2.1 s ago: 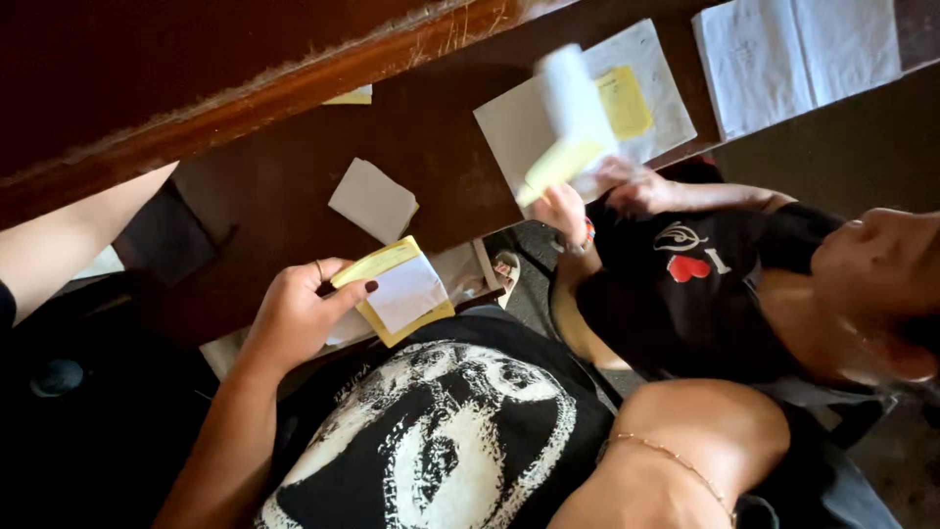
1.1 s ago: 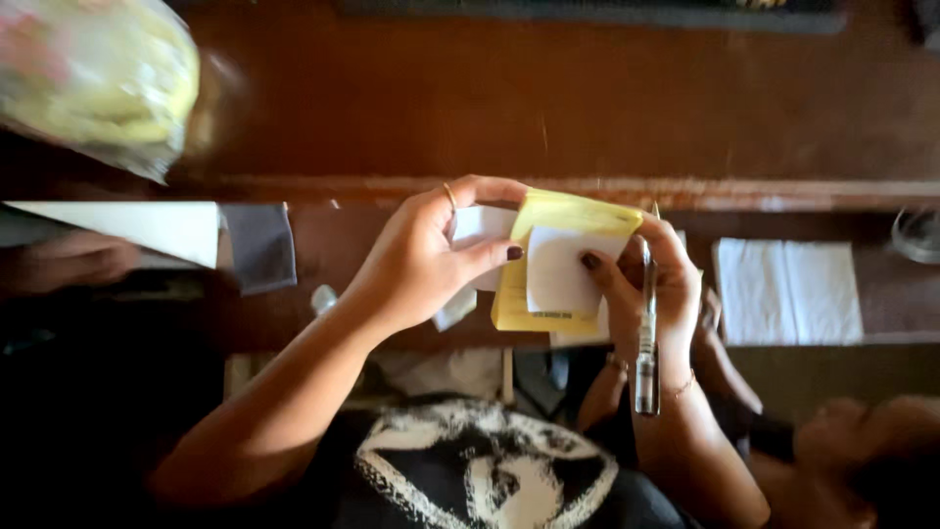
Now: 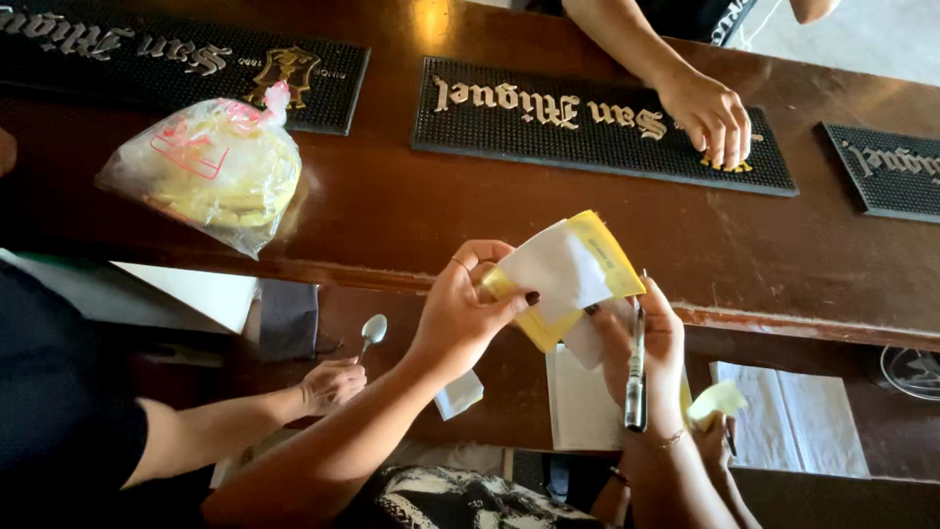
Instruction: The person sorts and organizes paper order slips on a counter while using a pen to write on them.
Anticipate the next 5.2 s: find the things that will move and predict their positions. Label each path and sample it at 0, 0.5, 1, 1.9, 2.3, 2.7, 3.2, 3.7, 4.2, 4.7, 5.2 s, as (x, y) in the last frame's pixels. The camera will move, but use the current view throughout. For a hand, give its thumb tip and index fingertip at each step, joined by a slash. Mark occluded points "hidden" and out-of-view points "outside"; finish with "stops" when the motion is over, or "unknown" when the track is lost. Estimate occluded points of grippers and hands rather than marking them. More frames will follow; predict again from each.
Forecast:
stack of yellow order slips: (570, 279) (553, 274) (496, 250) (531, 245) (527, 240) (525, 260) (532, 261) (560, 289) (575, 306) (562, 273) (563, 266)
white paper strip: (558, 272) (547, 270) (569, 277) (475, 229) (475, 229) (485, 223) (536, 244) (560, 285) (568, 303) (582, 276) (600, 273)
clear ballpoint pen: (637, 357) (644, 360) (591, 303) (574, 339) (582, 241) (573, 254) (579, 251) (641, 299) (665, 315) (715, 340) (648, 372)
left hand: (531, 300)/(516, 263) (511, 290)/(514, 279) (477, 280)/(479, 269) (506, 262)/(509, 246) (508, 248)/(510, 243) (473, 199)/(439, 166) (528, 226)/(494, 249) (539, 264)/(552, 253) (548, 291)/(572, 278) (533, 266)/(568, 234) (571, 323)/(567, 251)
right hand: (595, 313)/(602, 282) (601, 310)/(600, 285) (604, 271)/(597, 252) (560, 309)/(544, 288) (571, 227)/(570, 221) (560, 240)/(574, 232) (562, 242)/(578, 233) (606, 267)/(628, 253) (619, 278)/(655, 261) (697, 285)/(644, 253) (606, 301)/(628, 278)

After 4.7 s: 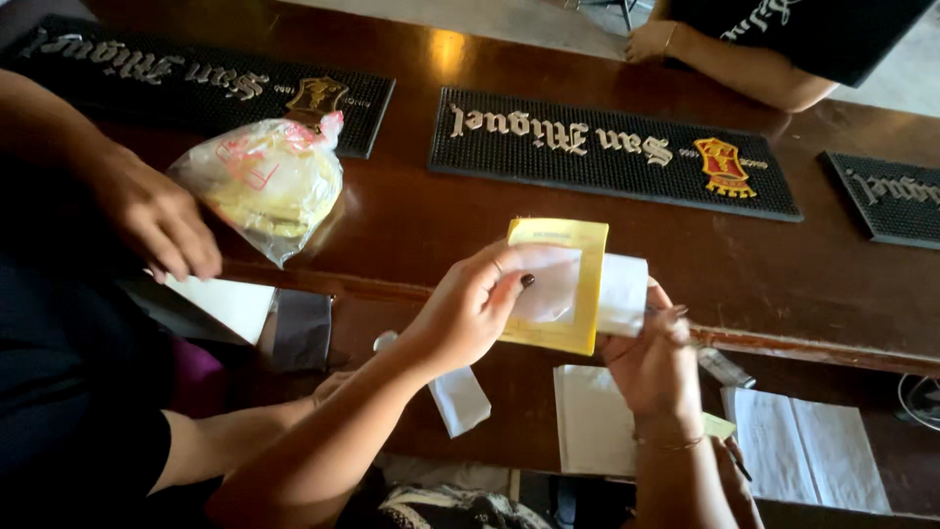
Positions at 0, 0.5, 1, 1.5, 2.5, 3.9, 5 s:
stack of yellow order slips: (555, 285) (557, 279) (562, 285) (563, 295) (566, 301) (552, 295) (565, 285)
clear ballpoint pen: (705, 353) (641, 384) (611, 378) (594, 379) (591, 372) (619, 377) (567, 364)
left hand: (526, 278)/(559, 248) (563, 334)/(558, 264) (535, 279)/(542, 270) (531, 286)/(536, 288) (550, 305)/(554, 301) (562, 302)/(571, 256) (550, 314)/(557, 297)
right hand: (686, 298)/(636, 267) (600, 314)/(621, 291) (595, 328)/(596, 310) (590, 342)/(581, 297) (585, 342)/(580, 291) (573, 330)/(586, 300) (553, 338)/(574, 316)

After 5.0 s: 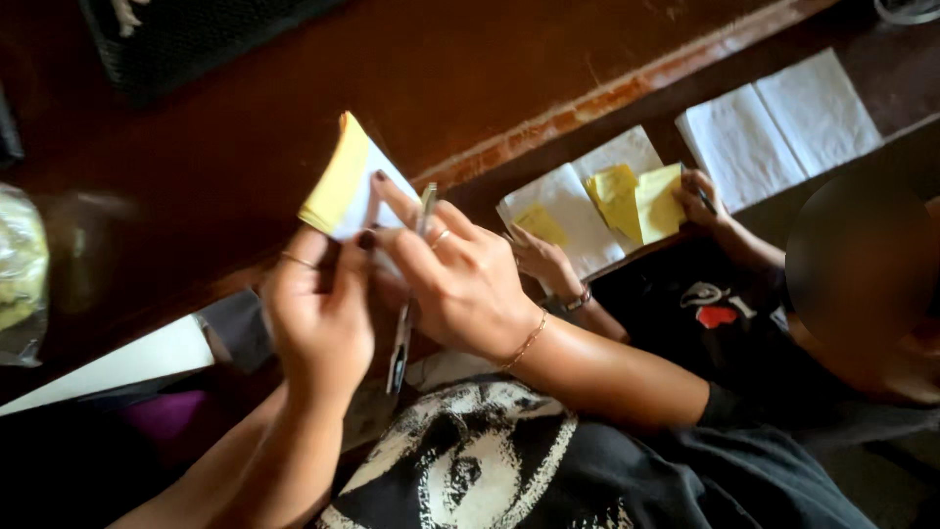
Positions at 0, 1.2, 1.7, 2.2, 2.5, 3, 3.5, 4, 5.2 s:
stack of yellow order slips: (360, 191) (288, 133) (286, 146) stops
white paper strip: (379, 198) (303, 132) (317, 130) stops
clear ballpoint pen: (410, 294) (524, 322) (552, 280) (547, 278) (555, 248) (534, 221) (516, 245) (518, 307) (518, 306)
small bunch of yellow order slips: hidden (613, 201) (613, 201) (613, 201) (613, 201) (519, 211) (493, 234) (473, 278) (482, 294)
left hand: (364, 239)/(364, 211) (254, 175)/(206, 111) (271, 195)/(299, 138) (280, 178)/(302, 123) (280, 175)/(303, 126) (286, 175)/(310, 130) (318, 182)/(331, 152) (443, 279)/(437, 268) (448, 284)/(449, 257)
right hand: (382, 269)/(381, 234) (505, 300)/(502, 288) (540, 271)/(543, 260) (542, 251)/(545, 256) (551, 229)/(557, 216) (536, 216)/(543, 191) (509, 251)/(517, 230) (488, 300)/(500, 273) (491, 294)/(496, 271)

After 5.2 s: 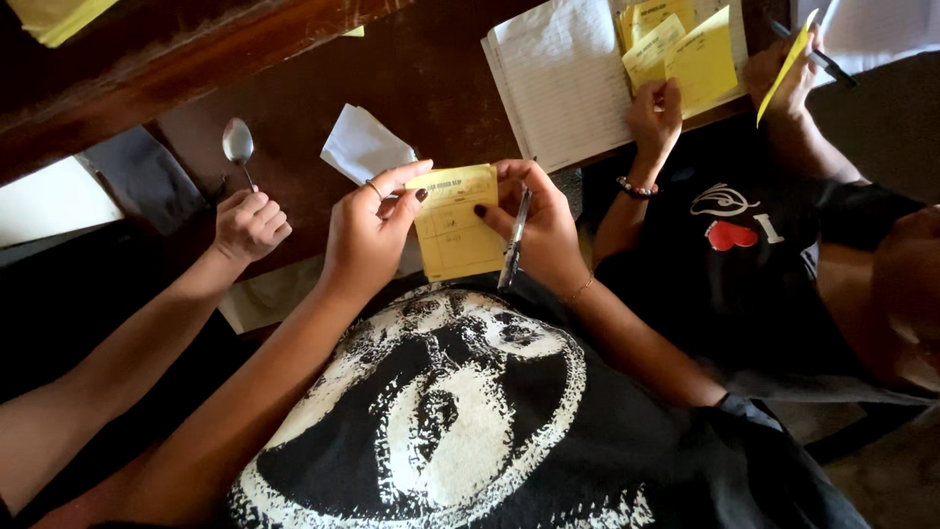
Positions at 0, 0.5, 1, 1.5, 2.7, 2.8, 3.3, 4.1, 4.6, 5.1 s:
clear ballpoint pen: (515, 228) (515, 234) (514, 235) (597, 142) (637, 149) (636, 148) (639, 145) (634, 148) (626, 139) hidden
small bunch of yellow order slips: (458, 222) (467, 229) (467, 229) (470, 235) (466, 237) (466, 237) (460, 239) (462, 248) (457, 244) (454, 245)
left hand: (422, 193)/(425, 156) (420, 193)/(430, 173) (424, 196)/(429, 175) (418, 199)/(426, 180) (414, 207)/(420, 188) (413, 207)/(420, 188) (409, 210)/(419, 191) (409, 220)/(416, 198) stops
right hand: (481, 209)/(491, 178) (483, 212)/(490, 176) (482, 211)/(488, 179) (598, 137)/(590, 109) (619, 119)/(629, 98) (618, 118)/(622, 102) (620, 117)/(639, 91) (646, 146)/(628, 98) (625, 105)/(637, 78) (686, 45)/(719, 9)

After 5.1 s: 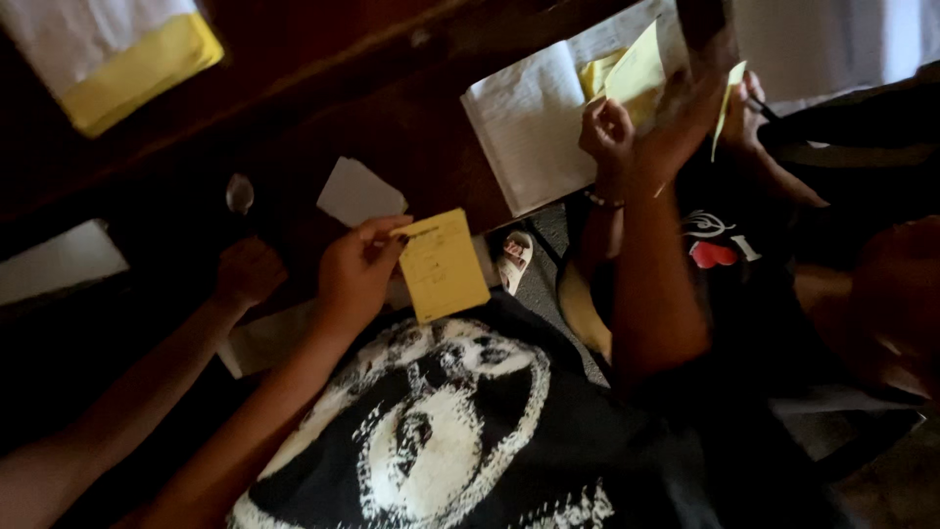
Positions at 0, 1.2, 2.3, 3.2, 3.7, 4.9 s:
stack of yellow order slips: (110, 44) (110, 44) (110, 44) (110, 44) (110, 44) outside
white paper strip: (96, 29) (96, 29) (96, 29) (96, 29) (96, 29) outside
clear ballpoint pen: hidden (483, 259) (445, 288) (483, 271) (611, 264) (350, 171)
small bunch of yellow order slips: (442, 266) (437, 263) (421, 269) (429, 251) (507, 161) (224, 66)
left hand: (399, 240)/(406, 222) (404, 241)/(401, 214) (397, 249)/(402, 224) (383, 230)/(381, 218) unknown
right hand: (665, 75)/(694, 42) (456, 240)/(463, 197) (428, 263)/(433, 229) (450, 263)/(456, 238) (574, 187)/(603, 176) (301, 128)/(278, 124)

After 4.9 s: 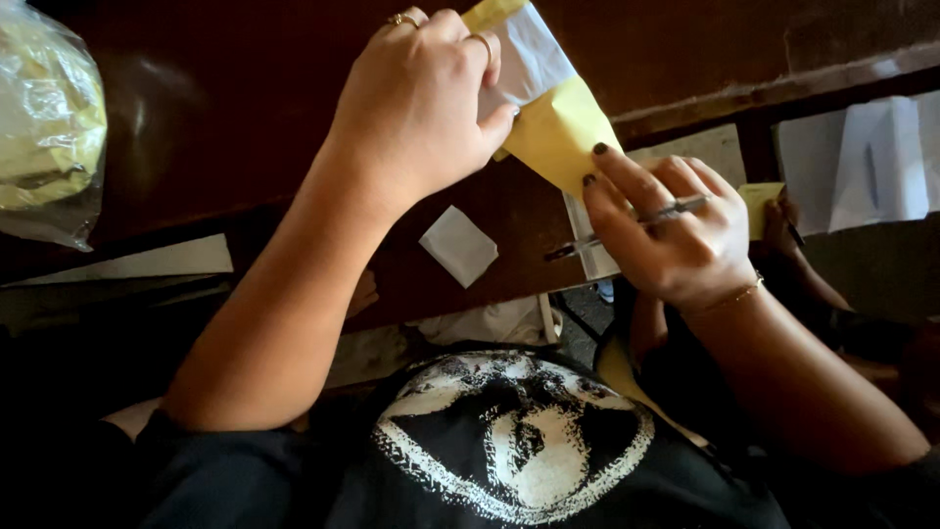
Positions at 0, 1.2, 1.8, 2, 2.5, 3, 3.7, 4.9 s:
stack of yellow order slips: (521, 71) (519, 84) (553, 101) (535, 108) stops
white paper strip: (523, 62) (519, 84) (555, 98) (542, 102) stops
clear ballpoint pen: (639, 223) (604, 192) (558, 238) (547, 248) (527, 279) (614, 289) outside (838, 342)
single yellow bar order slip: hidden hidden hidden hidden (690, 182) (673, 196) (889, 258) (806, 316)
left hand: (508, 107)/(477, 82) (441, 31)/(473, 21) (436, 42)/(465, 36) (378, 28)/(367, 52) (386, 262)/(374, 275) (331, 183)/(322, 202) (396, 56)/(433, 34) (411, 50)/(446, 31)
right hand: (599, 188)/(597, 184) (549, 176)/(556, 170) (507, 223)/(496, 206) (505, 235)/(511, 218) (514, 277)/(514, 257) (677, 212)/(679, 204) (874, 273)/(905, 254) (732, 298)/(770, 285)

